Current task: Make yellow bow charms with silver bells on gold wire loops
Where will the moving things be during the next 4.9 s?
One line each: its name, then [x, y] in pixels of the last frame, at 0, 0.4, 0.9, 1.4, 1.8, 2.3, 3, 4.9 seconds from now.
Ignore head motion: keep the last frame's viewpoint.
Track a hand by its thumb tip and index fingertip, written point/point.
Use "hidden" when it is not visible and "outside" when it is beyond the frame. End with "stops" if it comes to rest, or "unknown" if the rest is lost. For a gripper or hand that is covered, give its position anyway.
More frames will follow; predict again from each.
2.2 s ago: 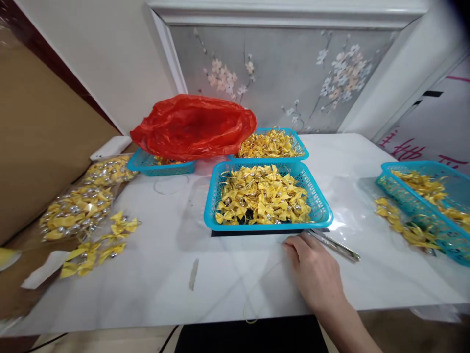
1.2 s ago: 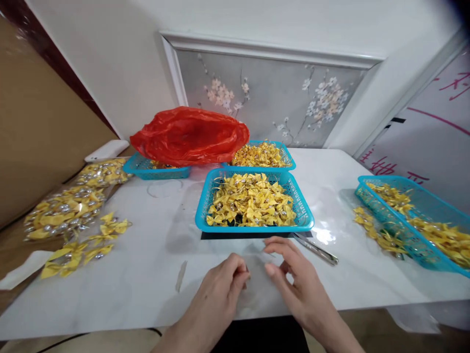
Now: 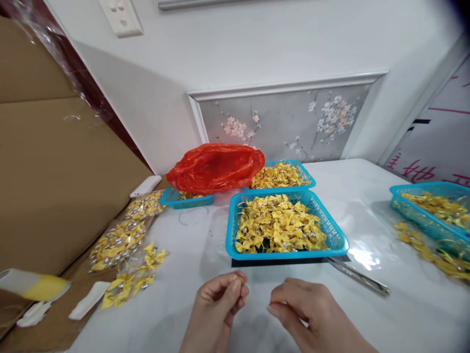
thin yellow thread with needle: [253, 294] [271, 319] [260, 312] [267, 310] [265, 310] [277, 307] [282, 302] [282, 315]
right hand: [273, 304]/[272, 319] [272, 291]/[271, 310] [267, 305]/[267, 319] [278, 305]/[277, 322] [280, 303]/[277, 315] [300, 301]/[296, 308] [309, 288]/[309, 297] [277, 320]/[280, 331]

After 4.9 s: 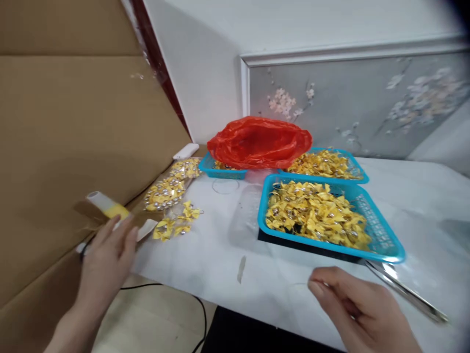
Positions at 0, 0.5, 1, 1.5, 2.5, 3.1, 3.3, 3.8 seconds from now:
thin yellow thread with needle: [305, 284] [304, 264] [302, 272] [279, 273] [282, 272] [299, 272] [304, 273] [429, 278]
left hand: [142, 226]/[142, 215] [274, 263]/[291, 272] [285, 273]/[282, 288] [269, 261]/[264, 266] [276, 271]/[255, 270] [279, 279]/[256, 273] [278, 286]/[254, 277] [293, 289]/[268, 279]
right hand: [308, 285]/[307, 295] [319, 258]/[318, 280] [327, 258]/[328, 278] [298, 283]/[295, 296] [299, 273]/[298, 289] [334, 269]/[331, 284] [350, 269]/[344, 273] [453, 269]/[447, 283]

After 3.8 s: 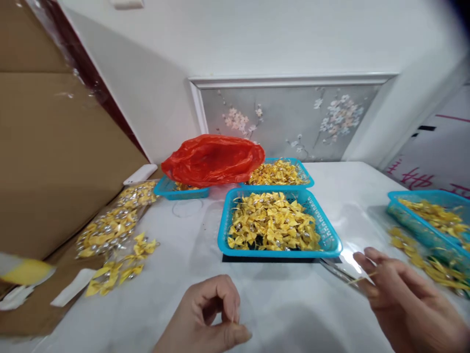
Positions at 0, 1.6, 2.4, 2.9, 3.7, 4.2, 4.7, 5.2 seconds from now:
thin yellow thread with needle: [358, 280] hidden hidden hidden hidden [277, 294] [270, 291] hidden
yellow bow charm with silver bell and gold loop: hidden [252, 226] [261, 305] [260, 296] [258, 301] [258, 299] [258, 292] [263, 292]
left hand: [252, 328]/[225, 323] [253, 220]/[254, 228] [268, 289]/[272, 296] [257, 289]/[262, 290] [260, 309]/[251, 262] [258, 307]/[254, 287] [254, 296]/[250, 280] [257, 291]/[252, 283]

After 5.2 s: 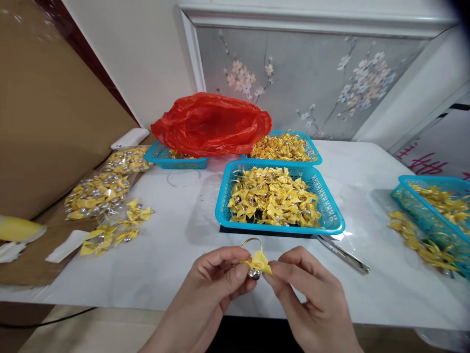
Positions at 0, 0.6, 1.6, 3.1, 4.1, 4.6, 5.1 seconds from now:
yellow bow charm with silver bell and gold loop: [257, 265] [262, 273] [262, 265] [262, 264] [263, 262] [265, 250] [265, 253]
left hand: [252, 265]/[246, 256] [258, 269]/[256, 268] [258, 261]/[262, 274] [262, 259]/[266, 265] [261, 262]/[269, 262] [267, 255]/[268, 282] [264, 261]/[267, 281]
right hand: [274, 275]/[263, 275] [280, 276]/[260, 279] [279, 279]/[265, 274] [281, 276]/[267, 270] [280, 274]/[270, 276] [291, 269]/[272, 272] [290, 269]/[273, 278]

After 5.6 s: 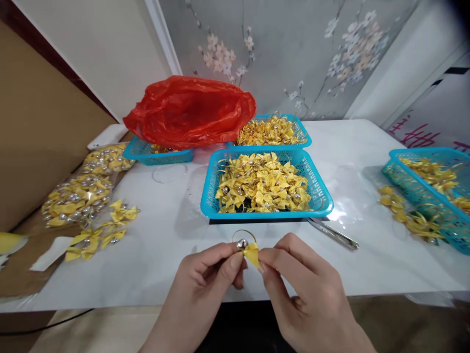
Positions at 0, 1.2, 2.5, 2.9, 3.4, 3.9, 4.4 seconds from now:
yellow bow charm with silver bell and gold loop: [248, 250] [253, 256] [257, 264] [257, 264] [258, 264] [257, 259] [254, 259]
left hand: [244, 255]/[245, 282] [246, 260]/[246, 294] [246, 262]/[245, 300] [246, 263]/[249, 298] [247, 262]/[249, 298] [249, 260]/[249, 269] [250, 266]/[255, 245]
right hand: [271, 261]/[250, 265] [271, 264]/[253, 265] [263, 265]/[251, 269] [266, 264]/[250, 268] [264, 264]/[251, 267] [260, 257]/[257, 261] [262, 261]/[259, 254]

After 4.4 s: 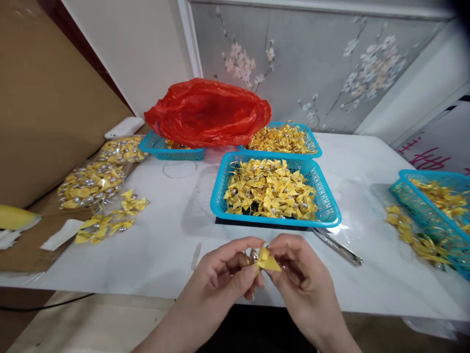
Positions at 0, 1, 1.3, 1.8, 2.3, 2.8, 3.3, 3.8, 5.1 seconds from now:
yellow bow charm with silver bell and gold loop: [263, 260] [260, 258] [260, 255] [257, 255] [256, 260] [248, 252] [220, 236] [231, 246] [236, 249]
left hand: [260, 265]/[265, 246] [257, 255]/[257, 258] [255, 253]/[257, 257] [255, 264]/[258, 252] [257, 268]/[259, 264] [244, 262]/[255, 254] [223, 240]/[222, 236] [232, 248]/[217, 212] [234, 247]/[236, 245]
right hand: [270, 262]/[269, 255] [271, 266]/[257, 270] [270, 267]/[254, 265] [271, 266]/[257, 262] [273, 259]/[265, 263] [261, 268]/[244, 263] [304, 297]/[293, 311] [289, 281]/[273, 301] [259, 267]/[246, 265]

